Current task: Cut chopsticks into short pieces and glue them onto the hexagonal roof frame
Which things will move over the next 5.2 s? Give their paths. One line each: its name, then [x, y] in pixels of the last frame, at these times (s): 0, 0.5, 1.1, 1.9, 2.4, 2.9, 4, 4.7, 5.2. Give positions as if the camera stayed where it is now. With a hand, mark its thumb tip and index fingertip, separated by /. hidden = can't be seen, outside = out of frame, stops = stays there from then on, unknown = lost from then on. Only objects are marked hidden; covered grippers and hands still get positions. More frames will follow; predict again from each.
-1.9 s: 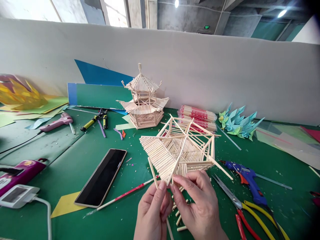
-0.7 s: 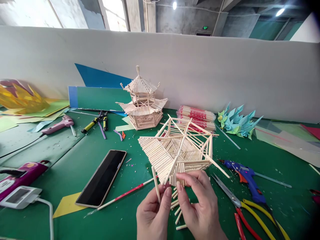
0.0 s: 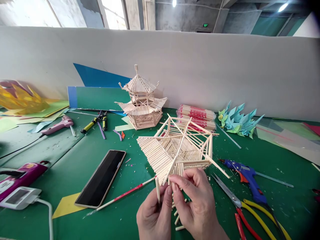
long wooden chopstick: [159, 200] [159, 200] [159, 202] [158, 198] [157, 206] [194, 236] [164, 209] stops
left hand: [172, 190]/[171, 189] [174, 189]/[171, 187] [174, 189]/[173, 188] [172, 187]/[174, 189] [171, 195]/[171, 193] [195, 237]/outside [170, 205]/[169, 186] stops
right hand: [178, 186]/[170, 178] [177, 189]/[168, 181] [180, 185]/[173, 176] [174, 181]/[171, 178] [185, 188]/[180, 181] [204, 213]/[197, 217] [175, 186]/[172, 181] [174, 186]/[168, 176] [174, 185]/[168, 177]

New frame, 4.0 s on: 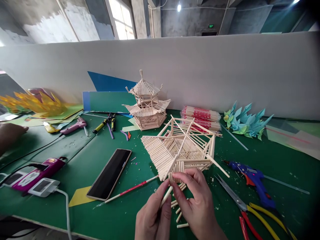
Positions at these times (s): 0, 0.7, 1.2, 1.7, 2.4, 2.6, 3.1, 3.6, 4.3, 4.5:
long wooden chopstick: [163, 201] [162, 198] [162, 199] [167, 235] outside [152, 236] [147, 201] stops
short chopstick piece: hidden hidden hidden hidden hidden hidden hidden [197, 210] [185, 206] [184, 205]
left hand: [170, 200]/[169, 182] [169, 198]/[168, 182] [170, 198]/[169, 181] [185, 225]/[191, 226] [187, 232]/[193, 225] [180, 219]/[184, 214] [173, 194]/[176, 188] [183, 215]/[184, 230] [176, 208]/[172, 232] [179, 213]/[179, 223]
right hand: [175, 182]/[172, 177] [174, 182]/[168, 172] [174, 181]/[168, 174] [202, 210]/[196, 199] [266, 226]/[265, 215] [243, 204]/[239, 196] [214, 180]/[212, 177] [203, 209]/[201, 213] [189, 204]/[187, 210] [187, 203]/[185, 210]

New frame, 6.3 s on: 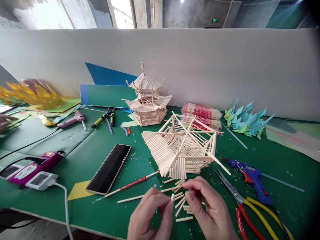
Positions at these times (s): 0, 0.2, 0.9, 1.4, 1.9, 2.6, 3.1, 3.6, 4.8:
short chopstick piece: [173, 197] [170, 184] [169, 177] [167, 178] [167, 176] [168, 175] stops
left hand: [169, 204]/[173, 208] [167, 193]/[171, 193] [166, 185]/[171, 185] [169, 181]/[168, 184] [168, 179]/[165, 181] [169, 178]/[167, 178] [169, 178]/[167, 176] stops
right hand: [188, 194]/[183, 190] [192, 188]/[188, 180] [188, 185]/[185, 175] [178, 182]/[172, 170] [180, 180]/[175, 170] [180, 182]/[175, 170] [180, 182]/[175, 171] [180, 182]/[175, 170] [177, 179]/[168, 170]

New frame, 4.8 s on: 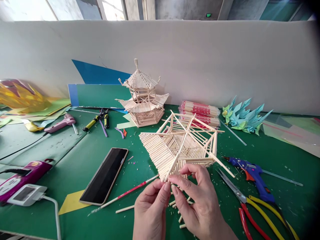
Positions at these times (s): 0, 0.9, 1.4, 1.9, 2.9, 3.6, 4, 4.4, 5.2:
right hand: [180, 187]/[170, 178] [180, 189]/[170, 177] [190, 187]/[182, 177] [190, 188]/[182, 179] [180, 189]/[169, 178] [179, 187]/[170, 177] [178, 186]/[170, 178] [178, 185]/[169, 180] [178, 186]/[170, 177]

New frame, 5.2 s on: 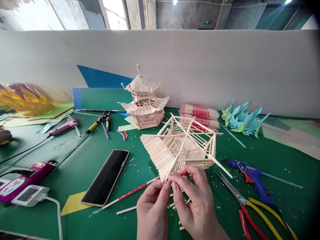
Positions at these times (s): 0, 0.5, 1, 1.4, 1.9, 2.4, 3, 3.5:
short chopstick piece: [169, 179] [169, 181] [169, 181] [170, 180] [170, 183] [198, 217] [203, 217] [207, 220]
scissors with red and yellow handles: [241, 199] [241, 199] [241, 199] [241, 199] [241, 199] [241, 199] [267, 202] hidden
left hand: [170, 184]/[167, 185] [171, 184]/[168, 182] [172, 186]/[169, 182] [171, 183]/[169, 183] [172, 186]/[169, 187] [201, 218]/[199, 223] [205, 217]/[203, 224] [211, 224]/[211, 224]
right hand: [178, 186]/[170, 177] [178, 185]/[170, 177] [178, 186]/[170, 178] [182, 185]/[173, 177] [217, 199]/[212, 187] [266, 220]/[262, 207] [273, 217]/[256, 213] unknown

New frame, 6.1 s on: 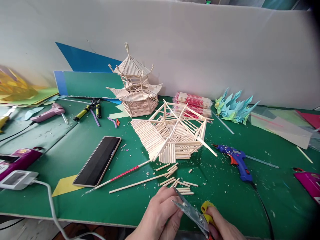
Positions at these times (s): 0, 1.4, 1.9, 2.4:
left hand: [183, 209]/[189, 220] [179, 201]/[184, 208] [177, 202]/[181, 211] [170, 206]/[174, 215]

